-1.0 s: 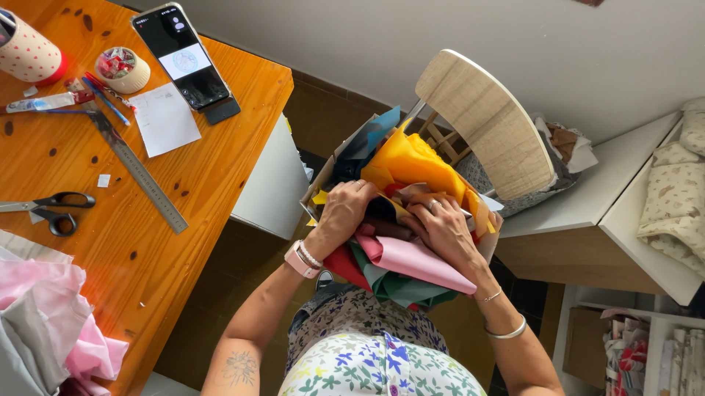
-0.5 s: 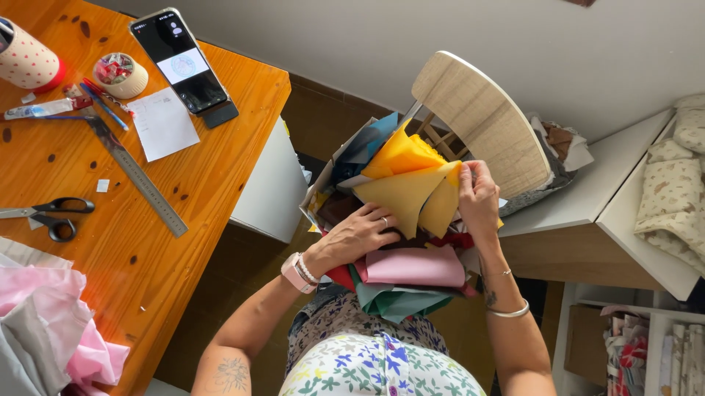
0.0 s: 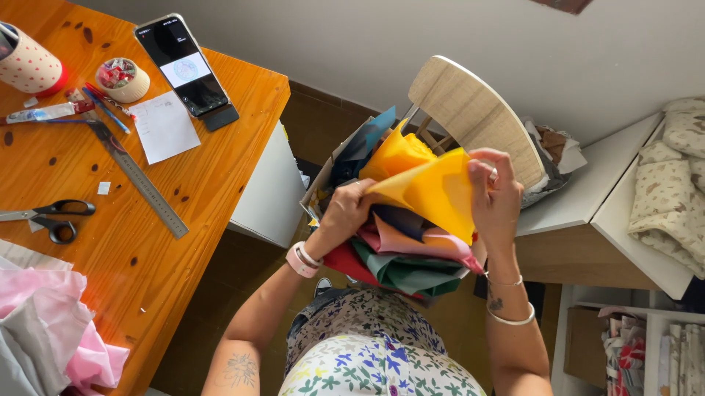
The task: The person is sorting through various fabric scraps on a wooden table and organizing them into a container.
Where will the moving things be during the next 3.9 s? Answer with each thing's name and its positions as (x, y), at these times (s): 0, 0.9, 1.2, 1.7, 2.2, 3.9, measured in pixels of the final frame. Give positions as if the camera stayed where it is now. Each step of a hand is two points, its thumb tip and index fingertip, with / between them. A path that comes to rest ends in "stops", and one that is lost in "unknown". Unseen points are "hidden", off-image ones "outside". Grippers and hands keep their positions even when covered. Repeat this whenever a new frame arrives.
yellow fabric piece: (435, 192) (371, 236) (376, 234) (346, 222) (312, 194) (25, 322)
orange fabric piece: (397, 155) (397, 155) (397, 155) (455, 172) (551, 157) outside
left hand: (377, 192)/(382, 188) (330, 150)/(346, 144) (329, 166)/(325, 164) (299, 164)/(305, 178) (248, 165)/(263, 157) outside
right hand: (467, 169)/(473, 154) (447, 269)/(430, 271) (432, 189)/(438, 164) (450, 148)/(471, 130) (648, 129)/outside (369, 304)/(365, 253)

